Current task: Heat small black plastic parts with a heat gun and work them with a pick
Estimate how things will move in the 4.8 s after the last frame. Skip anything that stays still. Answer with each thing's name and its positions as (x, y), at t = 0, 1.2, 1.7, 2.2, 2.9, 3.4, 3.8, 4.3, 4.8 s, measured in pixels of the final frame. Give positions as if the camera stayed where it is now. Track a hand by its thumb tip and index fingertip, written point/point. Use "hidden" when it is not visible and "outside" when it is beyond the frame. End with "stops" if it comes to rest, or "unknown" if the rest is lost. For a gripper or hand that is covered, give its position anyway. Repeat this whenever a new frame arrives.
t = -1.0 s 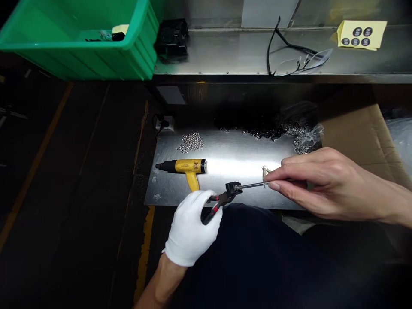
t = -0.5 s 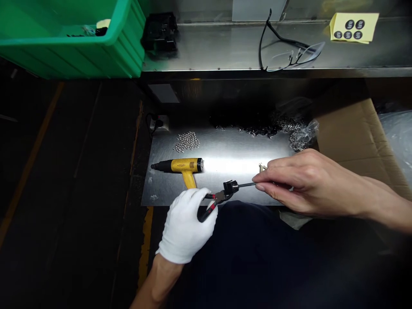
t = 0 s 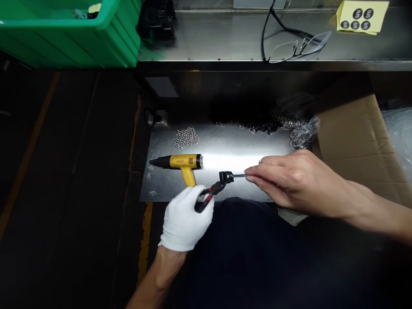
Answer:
red and black pliers: (209, 194) (206, 192) (208, 195) (212, 206) (215, 210) (218, 213) (222, 217) (223, 219) (220, 210)
small black plastic part: (226, 178) (223, 174) (226, 180) (235, 196) (239, 199) (243, 203) (249, 211) (250, 212) (239, 199)
L-shaped metal pick: (243, 175) (242, 172) (247, 177) (254, 190) (258, 192) (259, 195) (263, 199) (263, 199) (255, 196)
left hand: (208, 196)/(208, 196) (205, 193)/(206, 193) (205, 197)/(208, 196) (208, 204)/(211, 205) (220, 210)/(214, 221) (227, 213)/(214, 226) (232, 221)/(220, 231) (235, 221)/(225, 232) (233, 212)/(221, 222)
right hand: (255, 179)/(248, 177) (256, 176)/(251, 179) (258, 180)/(260, 191) (264, 190)/(260, 195) (268, 194)/(268, 201) (272, 196)/(265, 199) (274, 199)/(267, 202) (272, 199)/(268, 199) (262, 194)/(259, 203)

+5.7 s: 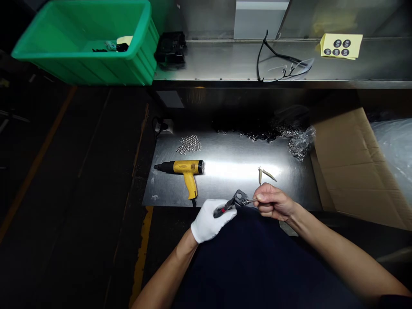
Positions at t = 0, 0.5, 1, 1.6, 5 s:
red and black pliers: (223, 209) (220, 203) (208, 205) (207, 206) (263, 211)
small black plastic part: (241, 198) (231, 191) (216, 192) (214, 193) (279, 200)
L-shaped metal pick: (254, 201) (246, 198) (235, 193) (243, 179) hidden
left hand: (237, 210)/(230, 221) (230, 204)/(227, 215) (219, 206)/(219, 215) (218, 205)/(217, 216) (282, 222)/(275, 222)
right hand: (255, 195)/(257, 206) (255, 198)/(252, 204) (244, 196)/(245, 200) (248, 182)/(247, 188) unknown

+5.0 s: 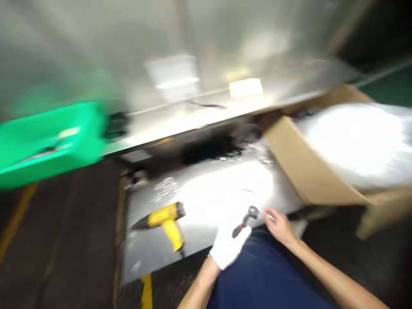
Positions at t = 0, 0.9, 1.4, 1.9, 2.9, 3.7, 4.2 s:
red and black pliers: (241, 227) (301, 221) (225, 203) (217, 208) (194, 224) (197, 222) (200, 219)
L-shaped metal pick: hidden (320, 248) (236, 189) (228, 195) stops
small black plastic part: hidden hidden hidden hidden (210, 193) (210, 206) (210, 206)
left hand: (257, 233)/(256, 234) (302, 229)/(303, 232) (233, 210)/(232, 206) unknown

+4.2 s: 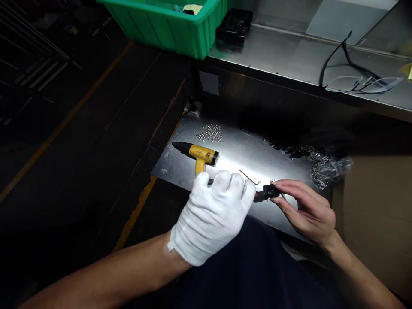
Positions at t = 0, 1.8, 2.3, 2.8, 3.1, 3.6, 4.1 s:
red and black pliers: (255, 197) (213, 196) (158, 202) (129, 207) (138, 204) (164, 194) (168, 194)
small black plastic part: (271, 191) (223, 177) (159, 181) (139, 189) (154, 189) (182, 184) (189, 185)
yellow heat gun: (200, 154) (200, 154) (201, 155) (215, 157) (257, 157) (301, 167) (301, 159)
left hand: (231, 189)/(243, 184) (220, 204)/(222, 205) (153, 205)/(173, 205) (114, 211)/(146, 209) (127, 205)/(157, 210) (155, 195)/(182, 207) (160, 195)/(180, 209)

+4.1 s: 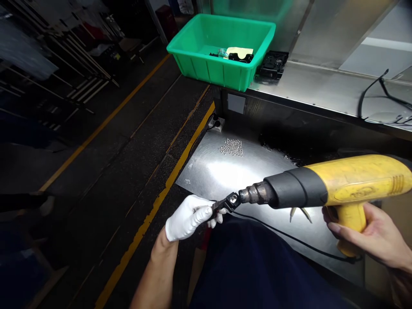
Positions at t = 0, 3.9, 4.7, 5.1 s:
yellow heat gun: (338, 182) (350, 188) (346, 187) (346, 187)
right hand: (328, 228)/(331, 214) (350, 235)/(355, 223) (343, 236)/(350, 218) (340, 231)/(349, 218)

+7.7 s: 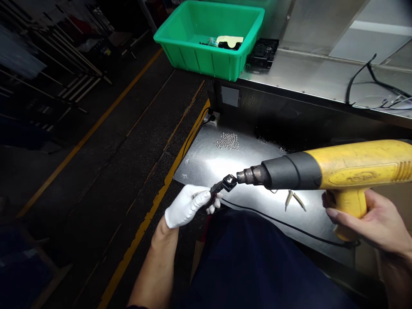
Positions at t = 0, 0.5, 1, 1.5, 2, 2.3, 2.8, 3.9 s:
red and black pliers: (212, 192) (213, 192) (213, 192) (214, 192) (214, 192) (214, 189) (211, 180) (212, 179)
small black plastic part: (229, 182) (230, 182) (230, 182) (231, 182) (231, 181) (230, 177) (219, 159) (218, 159)
yellow heat gun: (334, 167) (334, 167) (334, 167) (335, 167) (335, 166) (335, 166) (331, 174) (327, 173)
left hand: (211, 195)/(221, 200) (212, 193)/(222, 200) (212, 193)/(222, 199) (213, 193)/(223, 200) (213, 192)/(223, 200) (213, 189)/(222, 195) (219, 182)/(218, 180) (219, 182)/(218, 181)
right hand: (327, 212)/(334, 198) (326, 211)/(334, 198) (326, 209)/(335, 198) (326, 210)/(335, 198) (326, 210)/(335, 199) (326, 211)/(335, 198) (310, 212)/(318, 206) (311, 210)/(320, 206)

